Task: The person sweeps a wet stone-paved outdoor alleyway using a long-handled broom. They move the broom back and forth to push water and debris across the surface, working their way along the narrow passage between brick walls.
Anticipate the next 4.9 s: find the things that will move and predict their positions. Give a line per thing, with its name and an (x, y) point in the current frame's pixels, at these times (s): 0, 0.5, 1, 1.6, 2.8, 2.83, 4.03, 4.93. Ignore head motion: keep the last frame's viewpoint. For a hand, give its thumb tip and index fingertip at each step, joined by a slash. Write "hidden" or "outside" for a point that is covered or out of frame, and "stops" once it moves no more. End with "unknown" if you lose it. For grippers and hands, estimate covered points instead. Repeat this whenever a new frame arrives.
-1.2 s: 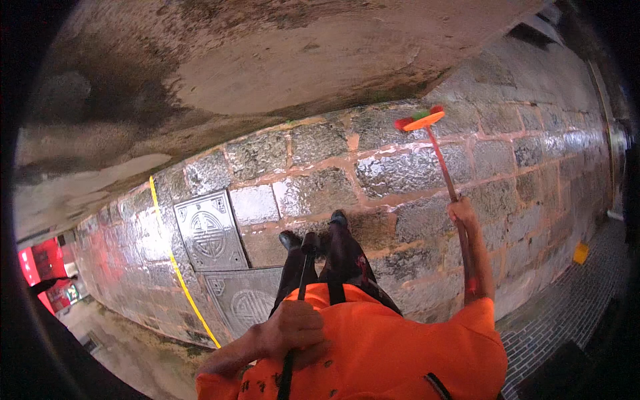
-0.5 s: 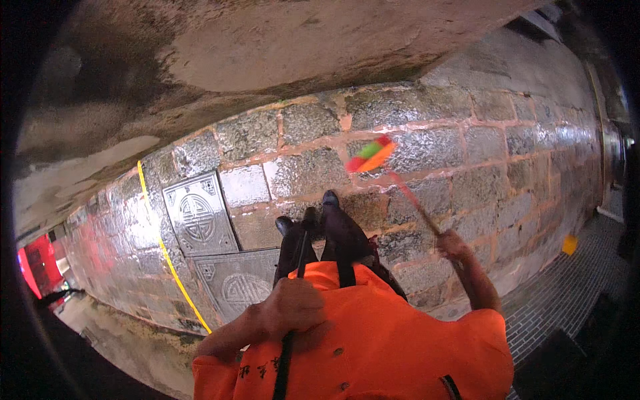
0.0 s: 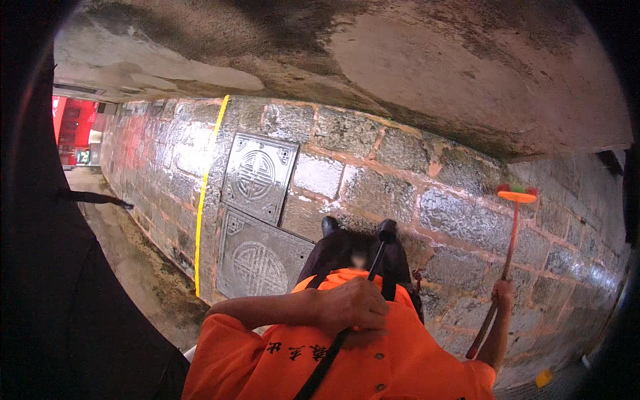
long-handled broom with orange head: (511, 250) (383, 194) (232, 167) (398, 187) (514, 240) (513, 243) (554, 280) (544, 351)
black umbrella: (345, 330) (220, 281) (183, 246) (219, 248) (533, 319) (537, 318) (576, 338) (594, 325)
left hand: (378, 333)/(363, 324) (248, 278)/(238, 272) (197, 253)/(188, 250) (236, 264)/(224, 258) (533, 322)/(534, 320) (536, 323)/(537, 321) (571, 344)/(574, 340) (586, 336)/(590, 331)
right hand: (498, 280)/(499, 284) (376, 226)/(378, 230) (244, 187)/(249, 186) (418, 210)/(422, 220) (501, 272)/(501, 276) (500, 275)/(500, 280) (547, 297)/(546, 299) (539, 348)/(538, 351)

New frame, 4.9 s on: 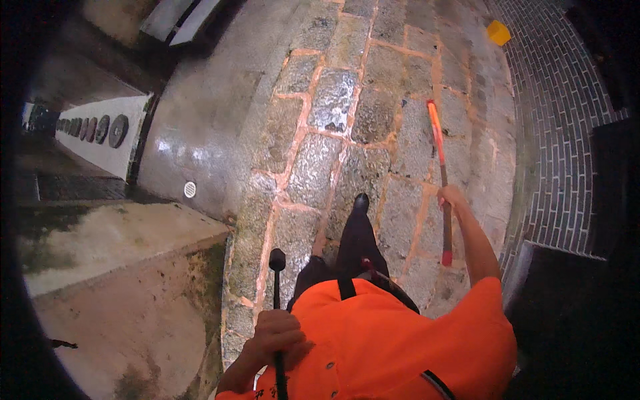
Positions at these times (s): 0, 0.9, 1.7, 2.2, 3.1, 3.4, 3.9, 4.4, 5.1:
long-handled broom with orange head: (443, 172) (392, 103) (392, 123) (432, 187) (472, 162) (507, 175) (474, 139) (520, 168) (512, 124)
black umbrella: (278, 342) (407, 133) (373, 55) (481, 108) (551, 163) (545, 144) (565, 137) (566, 160) (560, 120)
left hand: (311, 342)/(296, 343) (437, 155)/(422, 140) (399, 80)/(390, 66) (490, 138)/(489, 122) (550, 186)/(552, 173) (548, 166)/(548, 154) (567, 157)/(567, 148) (566, 173)/(566, 163) (562, 136)/(562, 127)
right hand: (435, 190)/(438, 195) (405, 132)/(405, 135) (405, 176)/(408, 180) (422, 221)/(425, 227) (470, 203)/(472, 207) (499, 192)/(499, 194) (484, 179)/(483, 181) (517, 189)/(520, 191) (512, 143)/(515, 145)

